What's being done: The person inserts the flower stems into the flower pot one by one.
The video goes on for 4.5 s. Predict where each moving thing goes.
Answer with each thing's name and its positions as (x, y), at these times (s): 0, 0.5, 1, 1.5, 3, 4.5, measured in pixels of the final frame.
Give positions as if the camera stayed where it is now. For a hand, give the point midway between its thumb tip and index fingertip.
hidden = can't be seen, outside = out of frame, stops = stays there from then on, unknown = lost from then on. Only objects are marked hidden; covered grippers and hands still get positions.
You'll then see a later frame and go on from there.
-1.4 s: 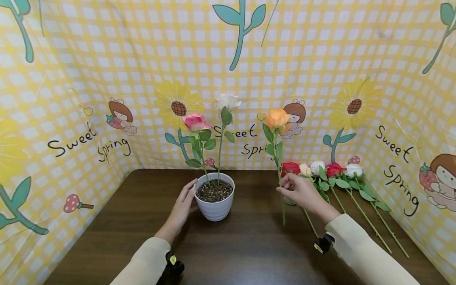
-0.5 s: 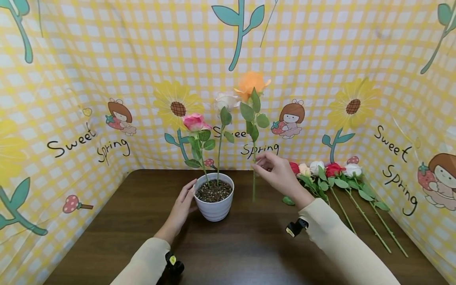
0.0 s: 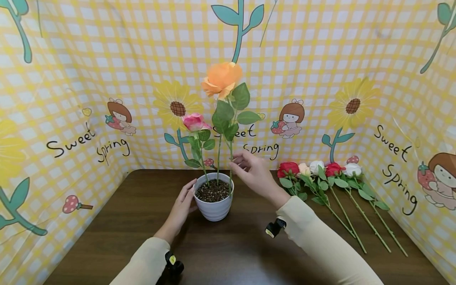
orange rose: (229, 125) (217, 126) (204, 130) (198, 136) (192, 144) (195, 146)
right hand: (223, 161) (209, 157) (197, 158) (194, 162) (193, 173) (195, 176)

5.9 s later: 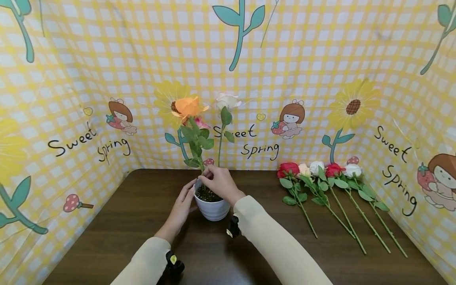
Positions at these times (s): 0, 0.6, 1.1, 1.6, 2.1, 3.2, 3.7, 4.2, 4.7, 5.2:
right hand: (194, 177) (195, 175) (201, 174) (214, 176) (236, 178) (289, 201) (292, 207) (293, 209) (294, 208) (292, 204)

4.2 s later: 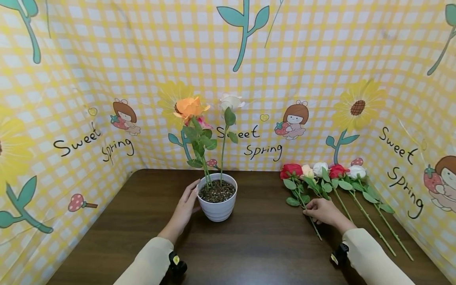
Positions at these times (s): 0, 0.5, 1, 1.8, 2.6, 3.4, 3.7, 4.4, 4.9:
red rose: (299, 193) (299, 192) (299, 187) (294, 170) (274, 153) (256, 140) (244, 136) (232, 144) (222, 143)
right hand: (296, 210) (297, 209) (296, 205) (287, 191) (266, 179) (244, 165) (234, 163) (219, 164) (211, 165)

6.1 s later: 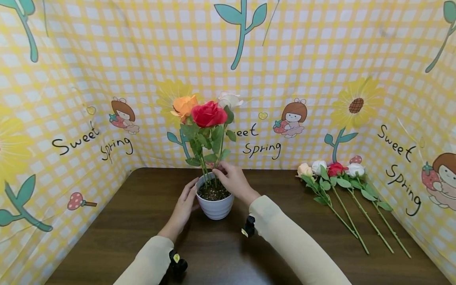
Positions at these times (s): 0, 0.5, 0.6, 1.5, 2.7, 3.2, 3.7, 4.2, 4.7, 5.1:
right hand: (207, 170) (206, 174) (206, 175) (206, 177) (207, 180) (206, 180) (208, 177) (217, 177) (233, 176) (257, 179)

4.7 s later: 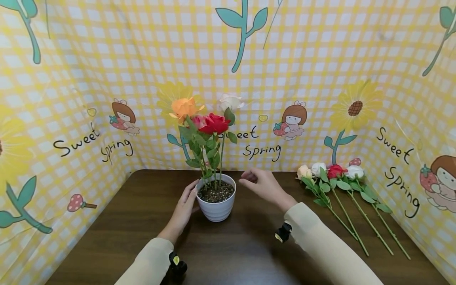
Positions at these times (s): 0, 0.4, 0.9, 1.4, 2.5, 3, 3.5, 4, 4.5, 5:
pale peach rose: (322, 198) (322, 198) (322, 198) (322, 198) (322, 198) (320, 197) (319, 192) (315, 179) (303, 170) (293, 157)
right hand: (233, 178) (257, 181) (290, 185) (314, 195) (321, 211) (321, 209) (317, 207) (313, 200) (301, 191) (284, 183)

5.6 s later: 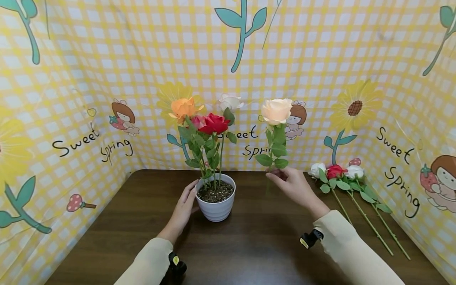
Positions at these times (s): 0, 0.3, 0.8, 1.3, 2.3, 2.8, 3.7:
pale peach rose: (273, 148) (261, 143) (235, 142) (214, 148) (199, 152) (201, 151) (203, 158)
right hand: (258, 173) (246, 170) (222, 169) (203, 170) (193, 175) (194, 174) (197, 181)

